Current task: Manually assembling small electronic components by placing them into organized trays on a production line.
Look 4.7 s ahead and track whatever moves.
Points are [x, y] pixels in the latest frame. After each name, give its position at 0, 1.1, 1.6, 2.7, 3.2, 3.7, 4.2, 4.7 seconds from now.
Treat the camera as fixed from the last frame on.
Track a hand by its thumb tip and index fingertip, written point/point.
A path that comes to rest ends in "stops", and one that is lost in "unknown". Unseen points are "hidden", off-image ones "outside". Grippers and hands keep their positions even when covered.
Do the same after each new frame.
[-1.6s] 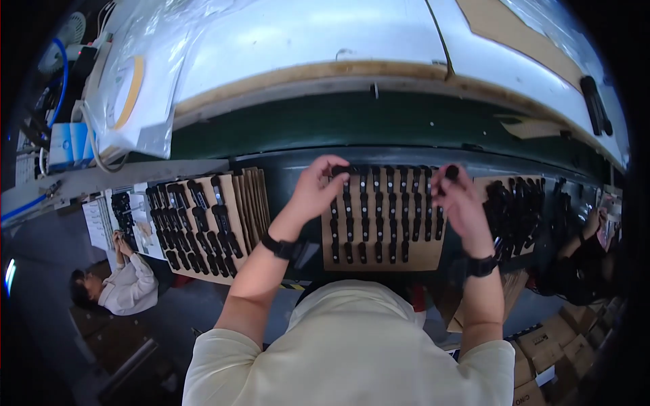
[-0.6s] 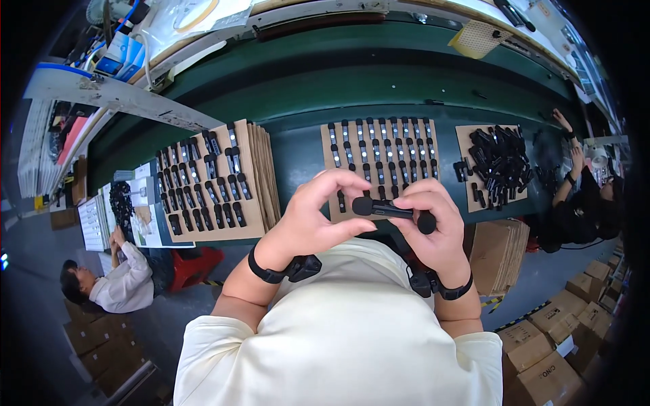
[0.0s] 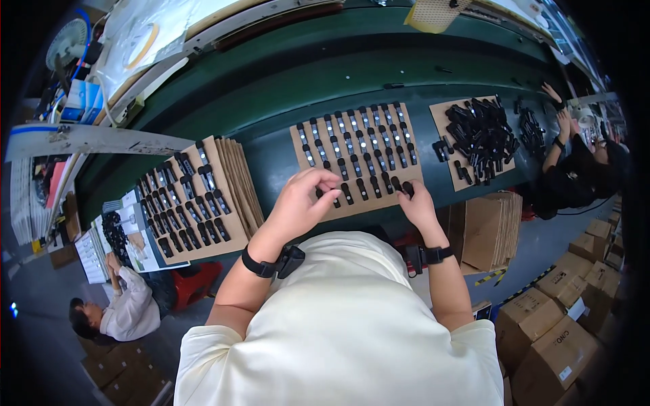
small black microphone: [408, 189] [377, 187] [377, 209] [373, 195] [414, 185] [411, 183] [406, 185] [405, 185]
left hand: [336, 195]/[335, 183] [361, 197]/[361, 182] [361, 220]/[358, 198] [363, 207]/[366, 191] [334, 199]/[335, 182] [381, 195]/[386, 186] [389, 190]/[393, 185] [390, 184]/[393, 181]
right hand: [398, 194]/[404, 188] [376, 192]/[379, 176] [371, 216]/[378, 195] [376, 205]/[378, 185] [414, 192]/[419, 189] [411, 187]/[416, 187] [406, 190]/[412, 188] [405, 191]/[411, 188]

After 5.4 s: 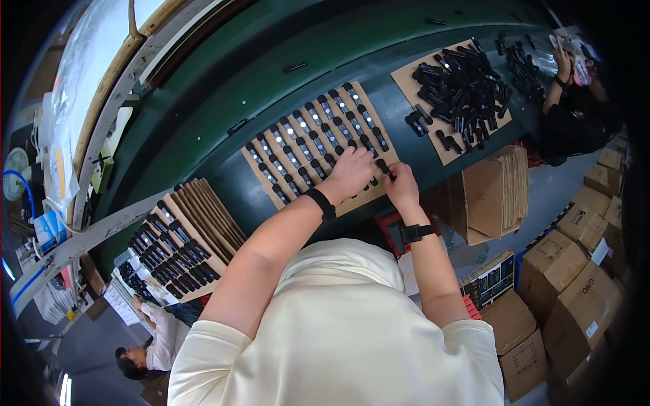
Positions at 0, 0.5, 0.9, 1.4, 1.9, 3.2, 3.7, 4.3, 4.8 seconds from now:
small black microphone: [237, 127] [237, 127] [237, 127] [202, 141] [161, 286] [228, 401] [354, 219] [378, 181] [389, 162]
left hand: [366, 174]/[367, 172] [361, 171]/[364, 167] [244, 147]/[243, 145] [216, 152]/[210, 148] [263, 212]/[249, 206] [287, 298]/[272, 291] [287, 233]/[282, 221] [264, 212]/[260, 206] [258, 190]/[256, 186]
right hand: [386, 177]/[392, 170] [381, 175]/[388, 167] [393, 175]/[399, 165] [396, 175]/[396, 167] [307, 202]/[298, 180] [309, 290]/[300, 282] [368, 205]/[373, 195] unknown

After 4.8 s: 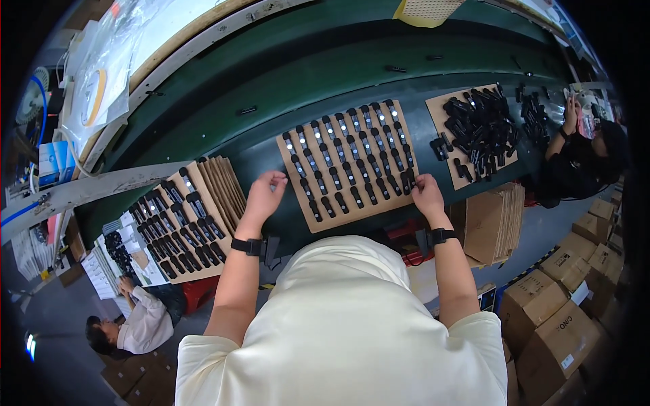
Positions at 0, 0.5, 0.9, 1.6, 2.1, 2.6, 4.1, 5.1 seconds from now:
small black microphone: [247, 110] [243, 116] [244, 117] [245, 121] [438, 200] [489, 146] hidden hidden
small black microphone: [395, 69] [395, 69] [394, 68] [392, 67] [491, 185] [515, 152] hidden hidden
brown cardboard sheet marked TC: [487, 225] [487, 225] [487, 225] [487, 225] [487, 225] [487, 225] [480, 219] [413, 152]
left hand: [283, 181]/[281, 177] [246, 127]/[238, 121] [234, 126]/[226, 124] [241, 139]/[236, 131] [382, 189]/[384, 176] [429, 144]/[427, 135] [366, 241]/[362, 237] [361, 181]/[348, 166]
right hand: [416, 187]/[420, 180] [436, 115]/[440, 104] [424, 74]/[427, 62] [382, 87]/[385, 79] [471, 183]/[476, 178] [484, 148]/[489, 143] [495, 223]/[498, 219] [500, 135]/[500, 128]

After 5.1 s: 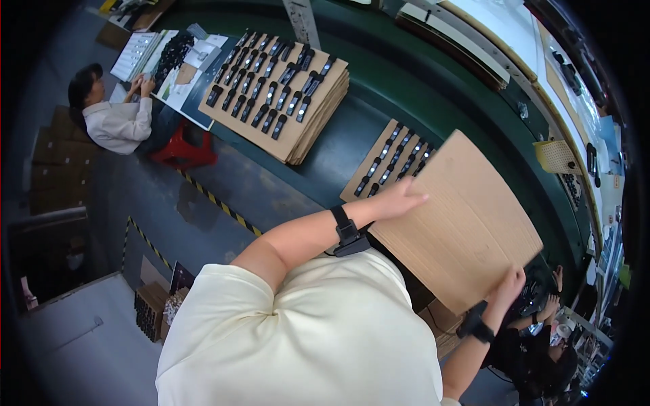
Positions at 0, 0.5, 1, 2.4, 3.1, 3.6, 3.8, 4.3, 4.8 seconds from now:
brown cardboard sheet marked TC: [456, 221] [405, 190] [397, 186] [388, 190] [389, 192] [414, 189] stops
small black microphone: hidden hidden [544, 202] [544, 202] [532, 188] [557, 213] [553, 217] [540, 214] [535, 216]
small black microphone: hidden hidden [530, 226] [518, 215] [517, 222] [516, 233] [510, 239] [499, 248] [500, 253]
left hand: [421, 199]/[418, 183] [367, 171]/[356, 155] [358, 169]/[344, 152] [358, 174]/[343, 151] [356, 175]/[342, 152] [381, 171]/[381, 147] [436, 211]/[454, 183] [429, 221]/[445, 207] [428, 227]/[446, 216]
right hand: [511, 267]/[513, 265] [438, 225]/[456, 208] [435, 223]/[454, 206] [509, 221]/[510, 214] [497, 188]/[504, 188] [485, 227]/[488, 217] [467, 236]/[473, 221] [446, 242]/[461, 226] [445, 239]/[461, 228]

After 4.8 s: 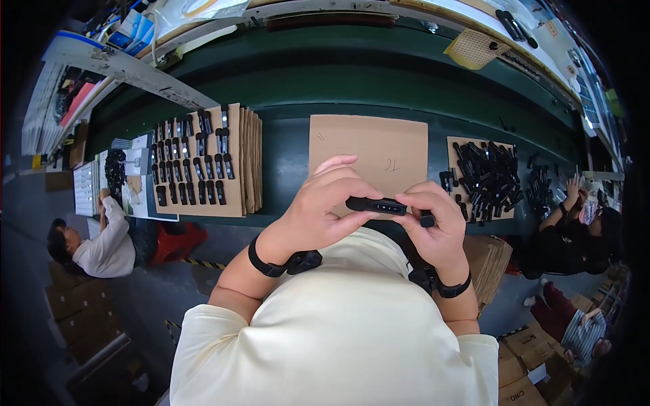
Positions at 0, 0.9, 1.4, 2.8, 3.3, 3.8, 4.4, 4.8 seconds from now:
small black microphone: [377, 205] [400, 190] [406, 190] [319, 125] [321, 128] [320, 123] stops
small black microphone: [427, 219] [442, 210] [447, 211] [424, 172] [425, 172] [419, 149] [394, 161] [397, 176]
left hand: [370, 214]/[376, 197] [385, 202]/[395, 181] [391, 201]/[401, 182] [319, 121]/[318, 117] [319, 122]/[316, 117] [357, 141]/[356, 130] [372, 188]/[375, 164] [379, 198]/[386, 173]
right hand: [393, 216]/[400, 197] [411, 206]/[412, 184] [416, 202]/[415, 183] [419, 186]/[418, 168] [420, 186]/[421, 171] [413, 164]/[410, 158] [404, 195]/[407, 168] [404, 204]/[408, 178]

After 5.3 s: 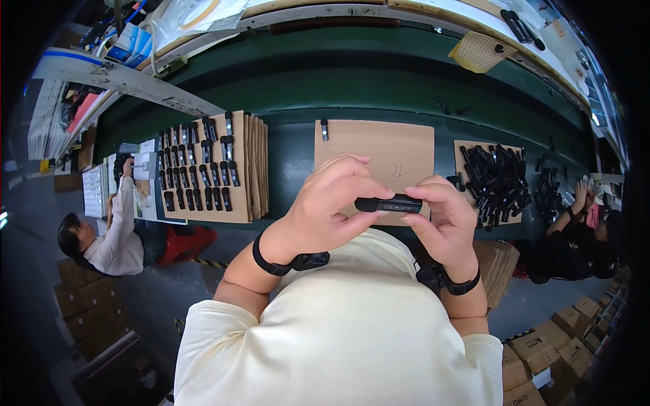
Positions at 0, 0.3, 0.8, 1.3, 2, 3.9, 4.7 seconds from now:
small black microphone: [388, 204] [388, 199] [391, 195] [383, 164] [345, 143] [335, 128] [335, 128]
small black microphone: [443, 106] [443, 106] [443, 106] [443, 106] [443, 106] [337, 88] [355, 139]
left hand: [377, 214]/[385, 193] [389, 211]/[397, 189] [392, 206]/[399, 186] [382, 169]/[386, 154] [334, 152]/[337, 149] [317, 143]/[308, 119] [357, 173]/[355, 155]
right hand: [403, 219]/[407, 192] [405, 215]/[408, 190] [413, 208]/[413, 187] [405, 186]/[403, 171] [344, 141]/[340, 131] [369, 119]/[369, 113] [387, 175]/[391, 153]

